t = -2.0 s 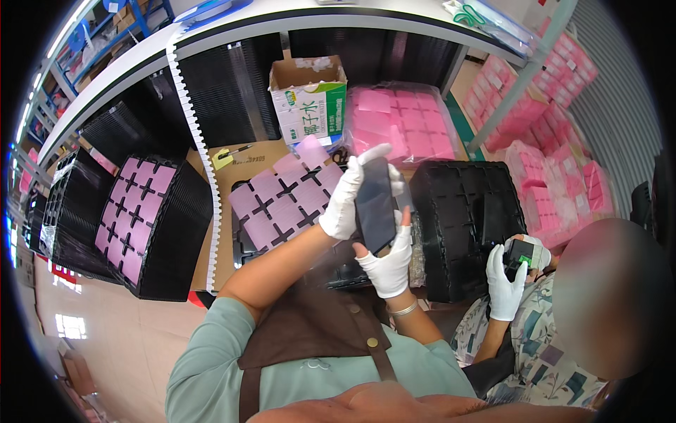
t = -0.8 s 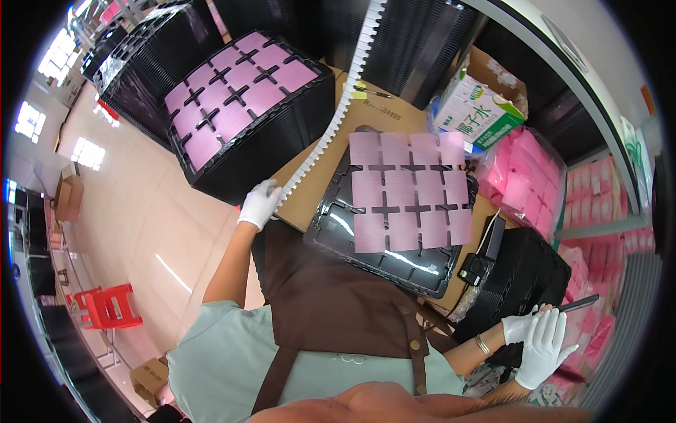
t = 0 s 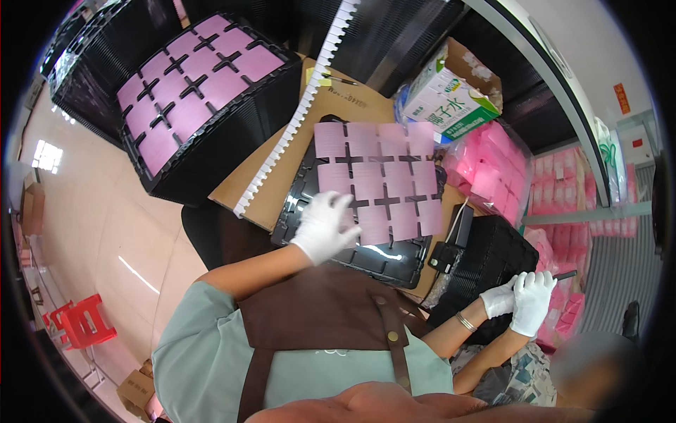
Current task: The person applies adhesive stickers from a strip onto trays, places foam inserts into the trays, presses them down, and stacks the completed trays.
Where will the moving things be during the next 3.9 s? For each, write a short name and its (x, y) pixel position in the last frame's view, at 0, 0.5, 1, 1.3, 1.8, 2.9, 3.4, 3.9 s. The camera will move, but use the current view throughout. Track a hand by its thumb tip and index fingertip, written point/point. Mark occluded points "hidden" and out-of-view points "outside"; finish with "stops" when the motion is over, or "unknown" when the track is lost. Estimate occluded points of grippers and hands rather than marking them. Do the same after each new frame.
black smartphone: (557, 277) (523, 279) (553, 281) (562, 330) stops
pink foam insert sheet: (378, 181) (380, 187) (382, 189) (379, 189) (378, 195) (369, 202) stops
left hand: (354, 229)/(348, 198) (336, 229)/(311, 200) (344, 207)/(333, 203) (333, 201)/(329, 206) (324, 179)/(322, 188) (310, 179)/(296, 185) (367, 183)/(371, 159) (336, 178)/(336, 153)
right hand: (526, 274)/(539, 265) (513, 281)/(514, 269) (522, 296)/(528, 286) (505, 278)/(507, 271) (424, 245)/(432, 234) (414, 253)/(420, 242) (385, 199)/(407, 178) (404, 211)/(424, 193)

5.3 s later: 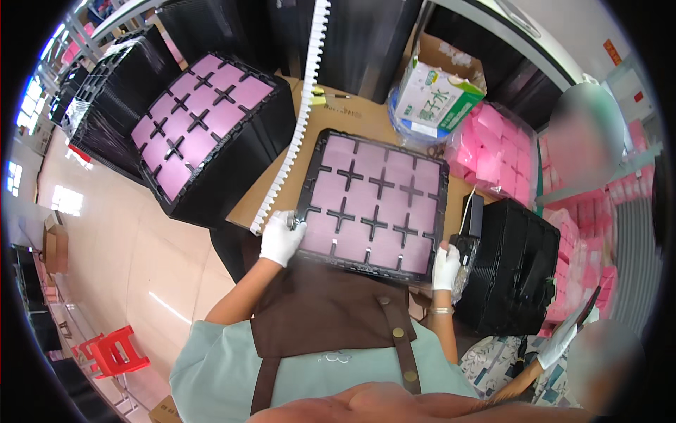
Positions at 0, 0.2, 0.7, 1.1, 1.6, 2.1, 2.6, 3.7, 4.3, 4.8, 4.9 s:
pink foam insert sheet: (376, 205) (383, 195) (191, 118) stops
black plastic tray: (374, 206) (380, 195) (191, 121) (195, 116) stops
long white sticker strip: (304, 111) (304, 111) (304, 111) (304, 111) (304, 111) (304, 111) (304, 111) (282, 102) (287, 99) (296, 89) (296, 87)
small white sticker tab: hidden hidden hidden hidden hidden hidden hidden hidden (299, 216) (340, 155) (337, 155)
left hand: (303, 226)/(294, 220) (304, 237)/(296, 222) (146, 180)/(139, 169) (175, 198)/(156, 169) (237, 232)/(245, 202) (260, 271)/(272, 264) (243, 356)/(242, 351) (284, 236)/(279, 236) (288, 204)/(294, 205) (273, 198)/(279, 200) (274, 199)/(280, 200)
right hand: (440, 244)/(444, 248) (462, 239)/(458, 241) (404, 233)/(404, 234) (532, 277)/(497, 278) (540, 288)/(499, 294) (567, 307)/(538, 321) (567, 301)/(538, 321) (291, 222)/(289, 231) (306, 220)/(306, 219) (347, 152)/(347, 151) (343, 152)/(344, 151)

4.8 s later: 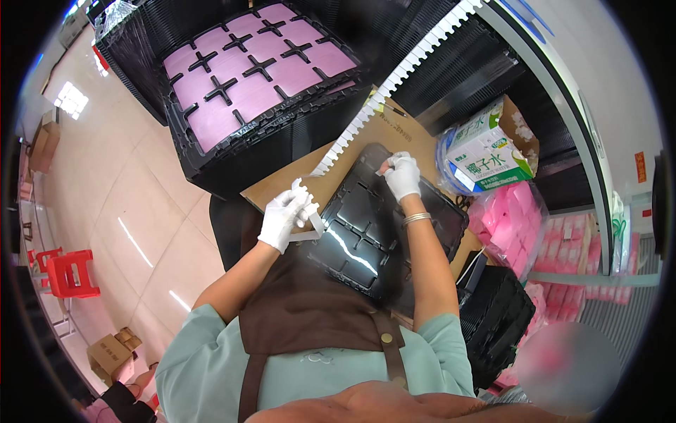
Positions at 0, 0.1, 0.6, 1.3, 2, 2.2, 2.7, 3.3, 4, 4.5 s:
long white sticker strip: (380, 97) (382, 95) (380, 97) (367, 106) (367, 118) (362, 113) (373, 115) (378, 127) (359, 127) (364, 119)
small white sticker tab: hidden hidden hidden hidden (342, 228) (409, 225) (429, 226) (451, 227) stops
left hand: (303, 193)/(307, 196) (304, 194)/(308, 197) (317, 200)/(320, 199) (291, 194)/(294, 198) (331, 200)/(336, 201) (314, 192)/(317, 190) (339, 206)/(341, 206) (342, 204)/(345, 201) (330, 214)/(331, 215) (327, 210)/(329, 212)
right hand: (385, 171)/(386, 169) (381, 169)/(382, 168) (335, 206)/(337, 200) (334, 239)/(336, 231) (346, 234)/(351, 232) (422, 228)/(423, 227) (435, 218)/(446, 209) (382, 247)/(386, 246) (425, 292)/(425, 290) (454, 254)/(451, 251)

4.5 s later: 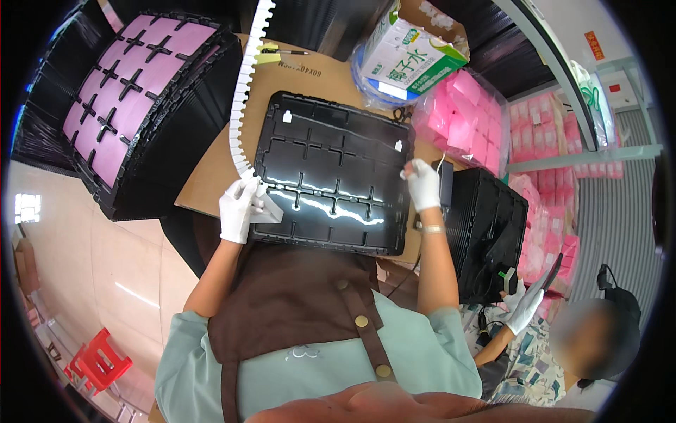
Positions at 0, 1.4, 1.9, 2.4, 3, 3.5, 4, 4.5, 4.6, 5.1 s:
pink foam insert sheet: hidden hidden hidden hidden hidden hidden (461, 108) (473, 106) (487, 107) (413, 149)
long white sticker strip: (246, 76) (239, 64) (233, 71) (227, 87) (231, 85) (262, 29) stops
left hand: (254, 181)/(259, 182) (218, 195)/(223, 191) (217, 198)/(222, 194) (224, 191)/(229, 187) (228, 194)/(232, 191) (218, 197)/(203, 186) (207, 204)/(205, 194) (266, 184)/(270, 173) (279, 174)/(285, 161) (359, 100)/(380, 118)
right hand: (414, 174)/(409, 171) (301, 115)/(299, 117) (302, 110)/(302, 113) (291, 191)/(286, 191) (287, 208)/(279, 205) (369, 64)/(369, 64) (499, 75)/(507, 70) (503, 108)/(499, 98) (526, 117)/(520, 102) (500, 121)/(494, 104)

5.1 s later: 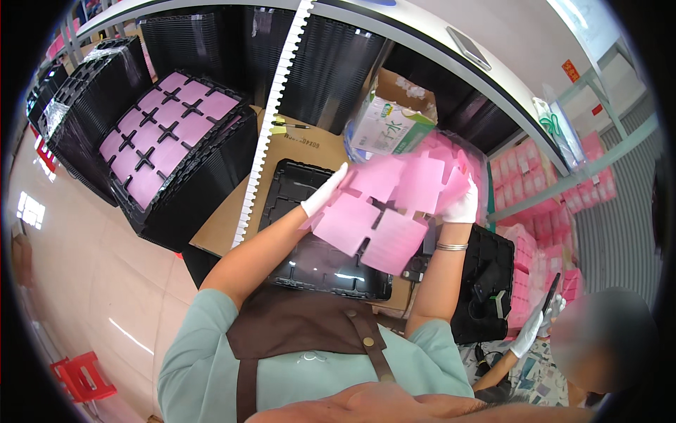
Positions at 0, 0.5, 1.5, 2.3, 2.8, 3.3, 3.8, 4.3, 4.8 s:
pink foam insert sheet: (389, 201) (359, 174) (328, 225) stops
left hand: (345, 165)/(364, 180) (314, 148)/(315, 157) (283, 226)/(266, 205) (279, 236)/(267, 210) (321, 219)/(320, 197) (304, 204)/(301, 183) (297, 283)/(301, 254) (285, 290)/(283, 260) (263, 253)/(255, 240)
right hand: (463, 169)/(458, 155) (438, 182)/(415, 166) (380, 256)/(379, 249) (380, 266)/(387, 259) (346, 227)/(357, 207) (358, 221)/(381, 204) (334, 293)/(345, 263) (350, 294)/(373, 271) (391, 266)/(398, 269)

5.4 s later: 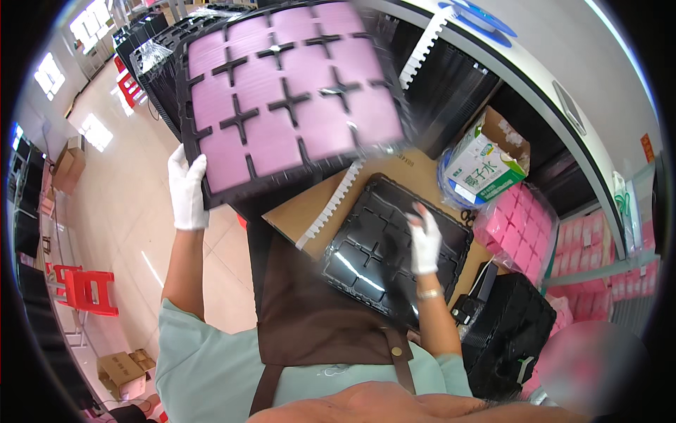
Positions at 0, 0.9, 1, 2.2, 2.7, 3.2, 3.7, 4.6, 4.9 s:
black plastic tray: (288, 97) (268, 111) stops
pink foam insert sheet: (288, 94) (267, 108) stops
long white sticker strip: (359, 167) (359, 167) (359, 167) (382, 125) (374, 128) (375, 126) (365, 130) (363, 138) (364, 136)
small white sticker tab: hidden hidden hidden (341, 221) (379, 198) stops
small white sticker tab: hidden hidden hidden hidden hidden (337, 219) (348, 252) (342, 257) (342, 257)
left hand: (202, 158)/(192, 143) (222, 168)/(206, 152) (222, 166)/(207, 150) (336, 201)/(340, 206) (319, 199)/(323, 202) (329, 205)/(331, 208) (314, 199)/(318, 199) (342, 210)/(345, 210) (342, 208)/(344, 211)
right hand: (413, 220)/(418, 206) (359, 107)/(363, 102) (360, 107)/(364, 101) (343, 226)/(344, 224) (383, 201)/(385, 197) (343, 223)/(344, 219) (355, 249)/(357, 245) (371, 241)/(375, 239) (459, 246)/(462, 245)

